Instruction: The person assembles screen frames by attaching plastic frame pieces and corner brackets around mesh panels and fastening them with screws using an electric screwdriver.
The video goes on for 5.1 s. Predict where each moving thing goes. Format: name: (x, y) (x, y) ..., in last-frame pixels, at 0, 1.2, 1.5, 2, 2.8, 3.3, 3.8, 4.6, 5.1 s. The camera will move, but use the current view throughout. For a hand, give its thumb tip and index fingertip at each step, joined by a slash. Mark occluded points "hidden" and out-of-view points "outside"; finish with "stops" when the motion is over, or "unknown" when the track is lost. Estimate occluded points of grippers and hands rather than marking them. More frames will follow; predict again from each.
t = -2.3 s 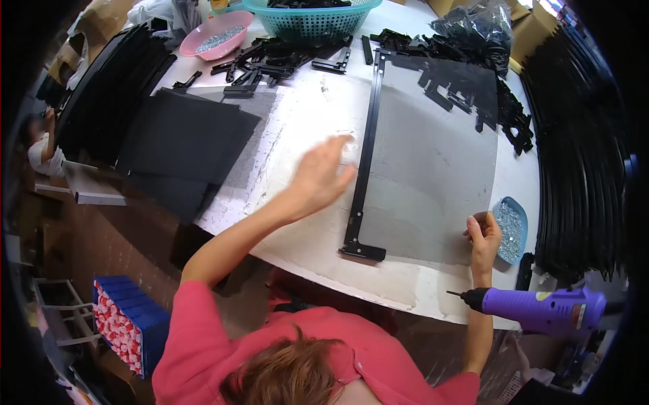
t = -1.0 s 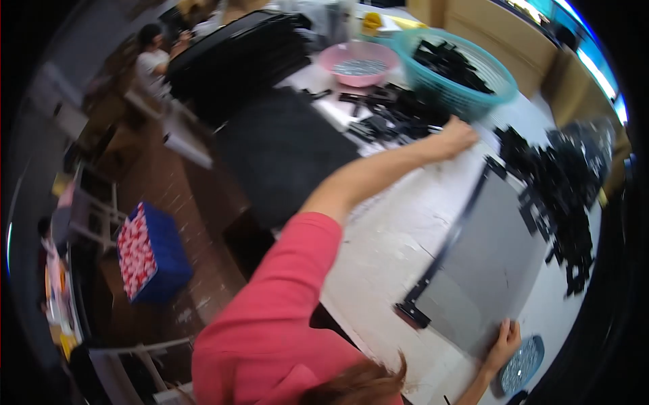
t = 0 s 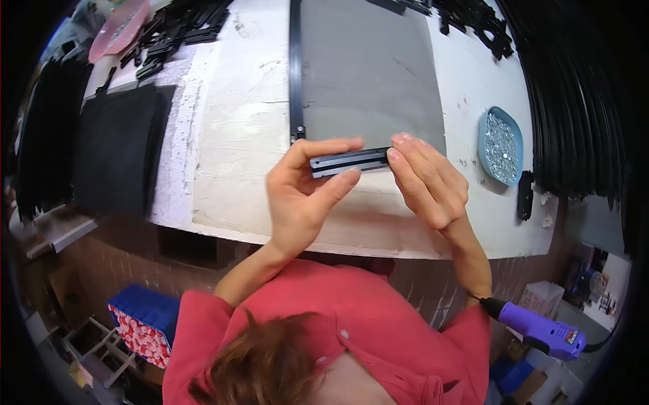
mesh screen panel with black frame: (365, 76) (352, 112) (352, 112) (365, 121) (355, 127) (357, 129) (355, 124) (359, 106) (356, 92)
short black frame piece: (353, 162) (407, 184) (409, 186) (408, 194) (391, 203) (389, 205) (386, 196) stops
left hand: (355, 178)/(345, 151) (314, 157)/(306, 137) (312, 156)/(304, 136) (328, 167)/(320, 146) (325, 180)/(317, 153) (325, 180)/(313, 151) (346, 220)/(345, 198) (380, 203)/(376, 173) (383, 208)/(377, 179)
right hand: (402, 161)/(396, 144) (408, 183)/(401, 173) (408, 184)/(403, 176) (393, 194)/(382, 180) (377, 211)/(362, 200) (373, 211)/(362, 199) (368, 211)/(358, 195) (495, 144)/(498, 140) (501, 140)/(504, 141)

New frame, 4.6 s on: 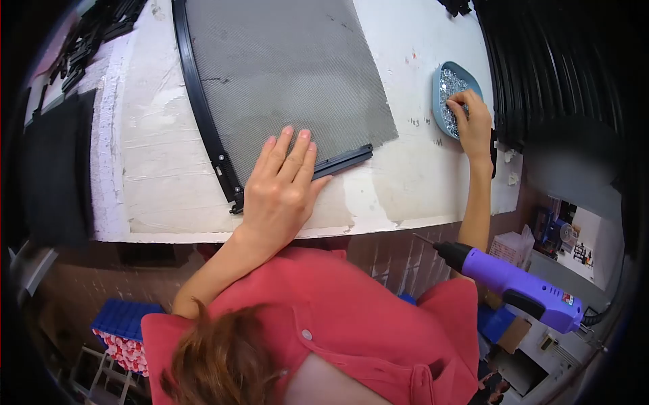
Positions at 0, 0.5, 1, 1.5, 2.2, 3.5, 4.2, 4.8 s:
mesh screen panel with black frame: (284, 71) (278, 56) (273, 72) (273, 72) (273, 72) (274, 79) (261, 65) (261, 65)
short black frame piece: (327, 167) (328, 169) (324, 170) (320, 172) (320, 172) (298, 181) (289, 188) (289, 188)
purple electric screwdriver: (515, 286) (515, 286) (515, 286) (517, 274) (474, 277) (436, 183) (533, 258) (516, 248)
small silver screw: hidden hidden (355, 148) (319, 220) (313, 215) (277, 184) (240, 205) (240, 205)
left hand: (320, 178)/(311, 145) (323, 183)/(312, 152) (365, 166)/(372, 155) (315, 233)/(310, 228) (295, 223)/(294, 223) (292, 187)/(249, 127) (411, 132)/(424, 94) (464, 88)/(459, 87)
right hand: (452, 102)/(455, 97) (459, 97)/(462, 97) (363, 174)/(365, 158) (507, 361)/(511, 314) (433, 383)/(438, 334) (267, 181)/(265, 142) (536, 342)/(589, 243) (507, 287)/(517, 229)

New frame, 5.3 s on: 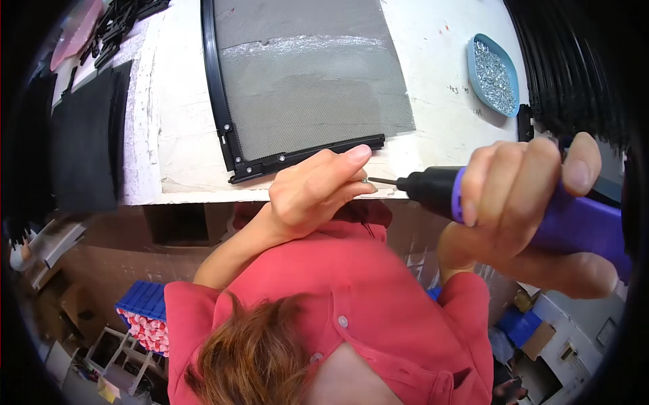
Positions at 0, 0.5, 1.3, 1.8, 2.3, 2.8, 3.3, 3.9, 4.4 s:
mesh screen panel with black frame: (304, 56) (304, 56) (297, 53) (295, 55) (287, 55) (285, 24) (277, 39) (279, 37) (282, 43)
black L-shaped corner bracket: hidden hidden hidden hidden hidden hidden hidden (410, 21) (424, 103)
purple electric screwdriver: (532, 211) (541, 220) (511, 156) (527, 171) (557, 198) (542, 243) stops
small silver screw: (365, 179) (361, 182) (326, 139) (290, 141) stops
left hand: (369, 182)/(370, 145) (347, 184)/(326, 143) (329, 160)/(298, 83) (321, 159)/(299, 93) (335, 159)/(335, 121) (340, 161)/(334, 122) (336, 154)/(332, 124) (337, 155)/(330, 124) (331, 152)/(321, 132)
right hand: (559, 336)/(569, 182) (527, 384)/(567, 241) (490, 99)/(377, 43) (401, 83)/(385, 57) (594, 252)/(576, 135) outside outside (440, 23)/(414, 9) (426, 126)/(418, 60)

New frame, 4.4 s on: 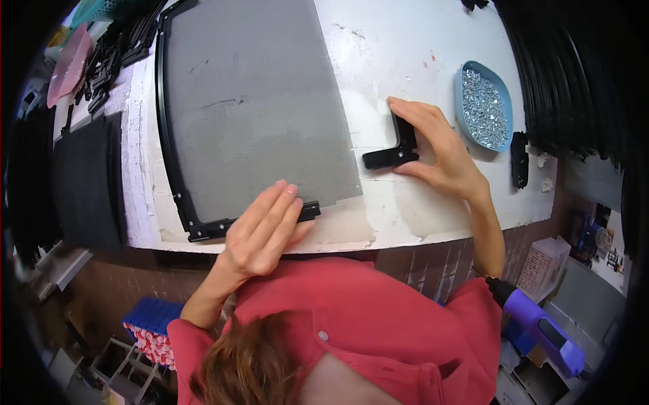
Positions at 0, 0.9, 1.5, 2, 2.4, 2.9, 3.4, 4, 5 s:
mesh screen panel with black frame: (253, 101) (247, 99) (247, 97) (247, 107) (247, 107) (247, 107) (247, 107) (248, 110) (243, 93)
short black frame piece: (304, 213) (308, 196) (260, 212) (259, 215) (259, 215) (259, 215) (259, 215) (264, 210) (269, 204)
black L-shaped corner bracket: (403, 152) (356, 178) (358, 174) (356, 177) (356, 177) (356, 177) (356, 177) (356, 175) (355, 189)
purple electric screwdriver: (535, 326) (535, 326) (535, 326) (535, 326) (535, 326) (514, 253) (502, 273) (492, 183) (560, 250)
small silver screw: hidden hidden hidden hidden (395, 176) (363, 230) (361, 226) (357, 171) hidden
left hand: (304, 216)/(291, 200) (304, 203)/(296, 187) (351, 195)/(351, 172) (388, 193)/(383, 161) (381, 172)/(388, 170) (341, 244)/(342, 244) (336, 235)/(339, 242) (334, 206)/(340, 187) (398, 133)/(398, 120)
right hand: (404, 176)/(395, 108) (361, 200)/(355, 176) (472, 108)/(466, 85) (488, 110)/(489, 100) (422, 207)/(409, 161) (503, 370)/(508, 309) outside/(464, 329) (473, 171)/(420, 118) (582, 324)/(592, 265)

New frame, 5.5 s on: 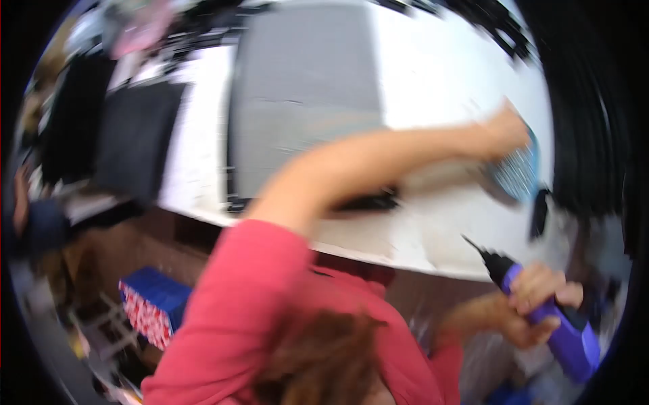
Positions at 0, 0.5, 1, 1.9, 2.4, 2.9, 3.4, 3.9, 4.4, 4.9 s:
mesh screen panel with black frame: (306, 101) (306, 101) (306, 101) (302, 119) (303, 114) (302, 112) (285, 109) (264, 131) (298, 135) (331, 89)
short black frame piece: (309, 207) (309, 207) (309, 207) (276, 210) (295, 209) (290, 209) (257, 216) (208, 235) (177, 192) (205, 116)
black L-shaped corner bracket: (385, 198) hidden hidden (357, 188) (375, 190) (379, 189) (349, 214) (269, 275) (215, 262) (224, 182)
purple electric screwdriver: (548, 314) (499, 249) (506, 260) (454, 240) (505, 224) (496, 227) (515, 344) stops
small silver screw: hidden hidden (370, 209) (270, 183) hidden hidden hidden hidden hidden hidden
left hand: (497, 146)/(501, 144) (396, 204)/(396, 202) (352, 213)/(356, 212) (337, 210)/(319, 148) (355, 208)/(363, 189) (361, 205)/(368, 191) (303, 234)/(298, 226) (234, 237)/(240, 233) (204, 210)/(204, 185) (226, 117)/(209, 107)
right hand: (549, 334)/(561, 297) (557, 323)/(562, 276) (533, 381)/(551, 304) (320, 201)/(331, 173) (452, 196)/(448, 131) (429, 175)/(422, 146) (574, 281)/(546, 161) (406, 172)/(400, 150) (516, 57)/(518, 52) (550, 72)/(547, 77)

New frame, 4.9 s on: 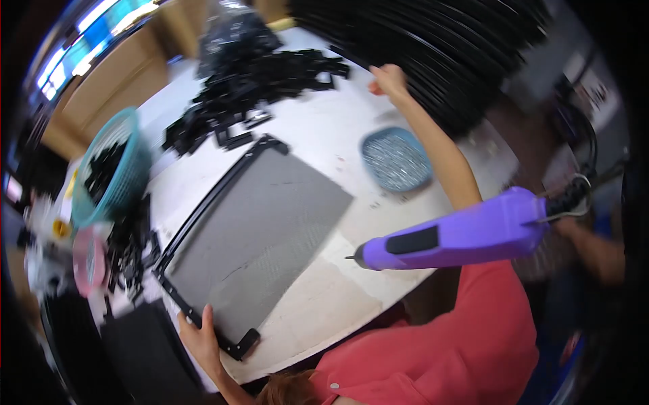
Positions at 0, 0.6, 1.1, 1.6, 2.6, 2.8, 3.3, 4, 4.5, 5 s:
mesh screen panel with black frame: (253, 238) (237, 259) (237, 259) (237, 262) (250, 268) (256, 258) (262, 238) (258, 240) (263, 249) (263, 253)
short black frame piece: (193, 316) (181, 316) (181, 316) (188, 325) (195, 325) (199, 318) (206, 315) (209, 321) (208, 324) (209, 329)
black L-shaped corner bracket: (241, 349) (233, 346) (236, 347) (238, 348) (250, 354) (253, 349) (262, 344) (258, 345) (265, 356) (266, 358)
long black frame strip: hidden (280, 264) (298, 264) (296, 262) (305, 285) (307, 276) (325, 255) (321, 264) (327, 268) (329, 269)
left hand: (207, 308)/(190, 308) (227, 300)/(232, 294) (230, 331)/(244, 314) (238, 334)/(219, 321) (253, 334)/(236, 319) (256, 330)/(239, 315) (259, 341)/(226, 329) (306, 323)/(277, 312) (317, 303)/(295, 290) (319, 304)/(298, 295)
right hand: (368, 70)/(370, 74) (349, 197)/(356, 209) (297, 279)/(276, 279) (294, 271)/(280, 271) (302, 292)/(288, 296) (302, 301)/(285, 303) (313, 300)/(291, 302) (339, 192)/(325, 185) (380, 171)/(380, 166) (383, 169)/(386, 165)

